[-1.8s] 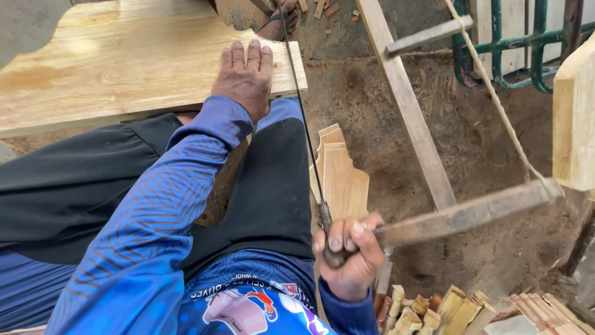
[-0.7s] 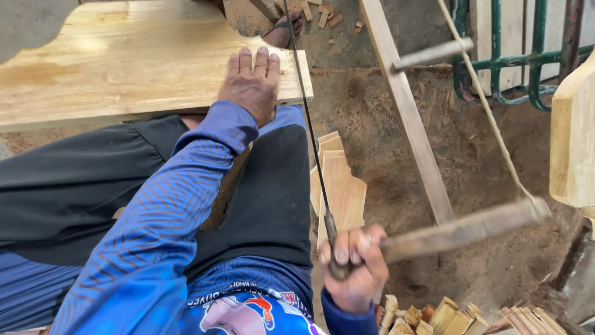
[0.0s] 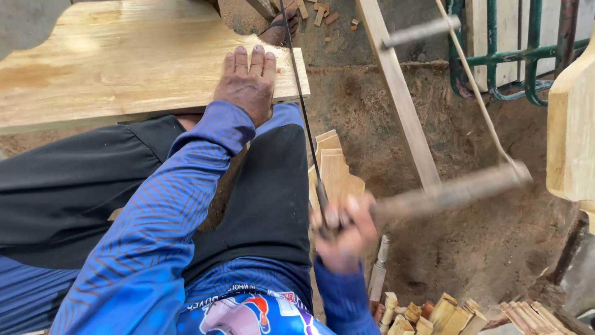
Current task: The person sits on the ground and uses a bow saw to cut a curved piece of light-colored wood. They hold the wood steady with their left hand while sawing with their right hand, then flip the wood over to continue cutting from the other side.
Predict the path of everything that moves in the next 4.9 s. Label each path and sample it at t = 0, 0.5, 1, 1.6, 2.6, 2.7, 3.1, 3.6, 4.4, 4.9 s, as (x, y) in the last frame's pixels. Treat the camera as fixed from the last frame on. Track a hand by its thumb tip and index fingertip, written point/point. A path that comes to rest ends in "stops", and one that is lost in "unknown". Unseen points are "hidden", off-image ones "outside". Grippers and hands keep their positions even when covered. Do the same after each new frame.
wooden bow saw: (397, 79) (392, 82) (386, 47) (379, 39) (382, 53) (384, 54) (395, 92) (376, 26) (379, 36) (373, 23)
left hand: (264, 92)/(267, 50) (263, 91)/(265, 50) (264, 90)/(265, 51) (263, 94)/(264, 48) (274, 113)/(271, 40) (269, 105)/(271, 40) (267, 105)/(271, 42) (269, 110)/(271, 46) (267, 105)/(269, 44) (267, 105)/(271, 42)
right hand: (352, 205)/(358, 216) (351, 210)/(358, 218) (343, 161)/(349, 175) (336, 134)/(339, 147) (350, 169)/(343, 177) (359, 173)/(346, 176) (346, 226)/(357, 233) (326, 130)/(333, 141) (333, 148)/(340, 159) (325, 120)/(333, 129)

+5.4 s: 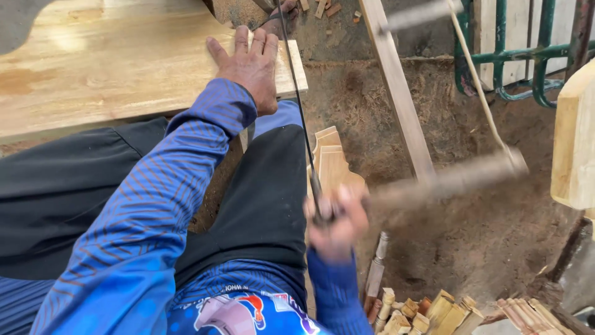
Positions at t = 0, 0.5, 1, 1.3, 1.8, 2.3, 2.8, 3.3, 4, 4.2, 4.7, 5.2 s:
wooden bow saw: (393, 70) (383, 13) (395, 53) (397, 83) (381, 32) (410, 107) (406, 108) (394, 85) (413, 124) (386, 40) (408, 123) (395, 78)
curved light wooden board: (130, 65) (134, 67) (132, 72) (134, 71) (139, 76) (136, 71) (133, 71) (134, 71) (132, 72) (132, 72) (131, 77) (129, 72)
left hand: (267, 101)/(268, 37) (245, 112)/(254, 45) (235, 116)/(226, 49) (235, 117)/(225, 50) (233, 117)/(227, 57) (233, 117)/(228, 59) (230, 117)/(225, 60) (229, 118)/(223, 62) (229, 116)/(226, 61) stops
right hand: (344, 192)/(349, 207) (327, 120)/(337, 124) (341, 176)/(351, 180) (344, 208)/(354, 212) (329, 145)/(338, 155) (356, 256)/(363, 257) (357, 261)/(366, 266) (343, 224)/(351, 235) (355, 268)/(362, 270) (330, 148)/(340, 154) (356, 264)/(363, 270) (343, 217)/(353, 228)

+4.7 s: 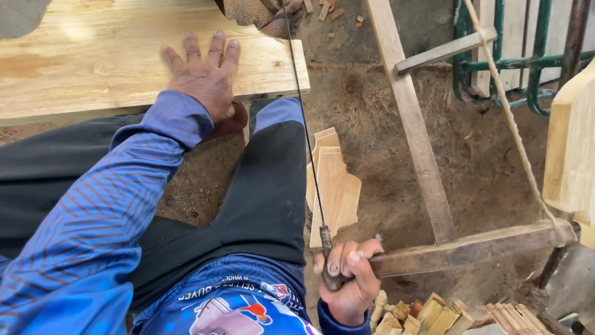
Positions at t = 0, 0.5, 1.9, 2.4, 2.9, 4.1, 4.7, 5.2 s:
wooden bow saw: (410, 114) (400, 70) (382, 23) (383, 36) (388, 63) (401, 19) (404, 32) (406, 35)
curved light wooden board: (135, 54) (134, 48) (131, 48) (136, 52) (128, 52) (138, 62) (145, 59) (155, 55)
left hand: (232, 109)/(232, 42) (230, 107)/(234, 45) (261, 74)/(263, 40) (261, 81)/(266, 47) (260, 77)/(265, 44) (235, 114)/(236, 49) (235, 115)/(238, 53) (285, 83)/(288, 51)
right hand: (355, 248)/(361, 255) (343, 204)/(353, 214) (354, 129)/(339, 140) (360, 131)/(341, 150) (367, 173)/(350, 183) (378, 127)/(351, 138) (382, 134)/(354, 140) (377, 138)/(352, 145)

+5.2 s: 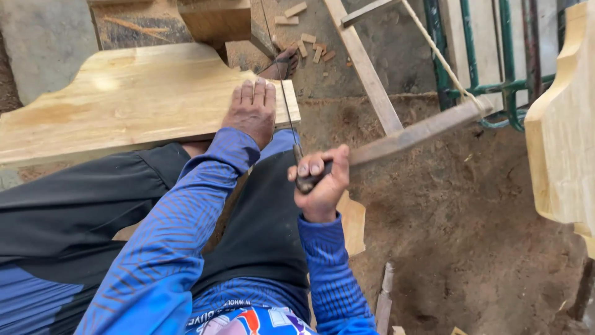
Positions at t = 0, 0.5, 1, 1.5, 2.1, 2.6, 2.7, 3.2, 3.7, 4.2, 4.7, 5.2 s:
wooden bow saw: (360, 58) (356, 63) (366, 89) (375, 109) (357, 84) (370, 110) (349, 70) (354, 83) (352, 85) (345, 80) (340, 75) (354, 107)
curved light wooden board: (149, 98) (143, 96) (144, 99) (141, 100) (142, 102) (142, 107) (142, 99) (143, 100) (141, 101) (139, 111) (140, 120) (131, 113)
left hand: (267, 111)/(266, 84) (265, 112)/(265, 85) (260, 112)/(259, 84) (259, 112)/(258, 84) (256, 114)/(255, 87) (253, 112)/(253, 87) (255, 113)/(256, 89) (254, 112)/(254, 86) (252, 112)/(253, 87) (253, 113)/(253, 90) (247, 118)/(250, 91) (237, 120)/(239, 90)
right hand: (350, 151)/(328, 159) (351, 166)/(330, 174) (355, 206)/(335, 222) (367, 238)/(348, 246) (348, 195)/(331, 211) (372, 234)/(352, 249) (341, 155)/(320, 171) (353, 185)/(336, 202) (359, 194)/(334, 208) (357, 184)/(333, 192) (362, 178)/(333, 183) (373, 220)/(345, 226)

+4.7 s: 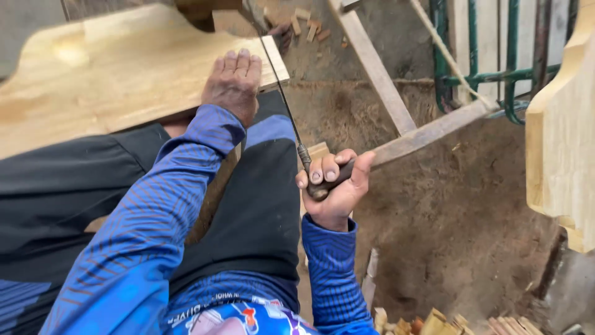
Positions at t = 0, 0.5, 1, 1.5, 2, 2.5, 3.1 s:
wooden bow saw: (363, 45) (374, 84) (386, 89) (401, 102) (410, 107) (398, 54) (395, 37)
curved light wooden board: (125, 74) (115, 66) (117, 53) (120, 56) (139, 52) (138, 45) (132, 52)
left hand: (250, 84)/(254, 53) (238, 86)/(242, 50) (222, 75)/(224, 40) (238, 82)/(242, 52) (234, 108)/(231, 40) (230, 102)/(231, 33) (231, 109)/(230, 39)
right hand: (372, 161)/(342, 164) (380, 205)/(351, 210) (359, 225)/(346, 235) (383, 247)/(365, 251) (383, 237)/(366, 244) (366, 157)/(351, 164) (359, 137)/(343, 147)

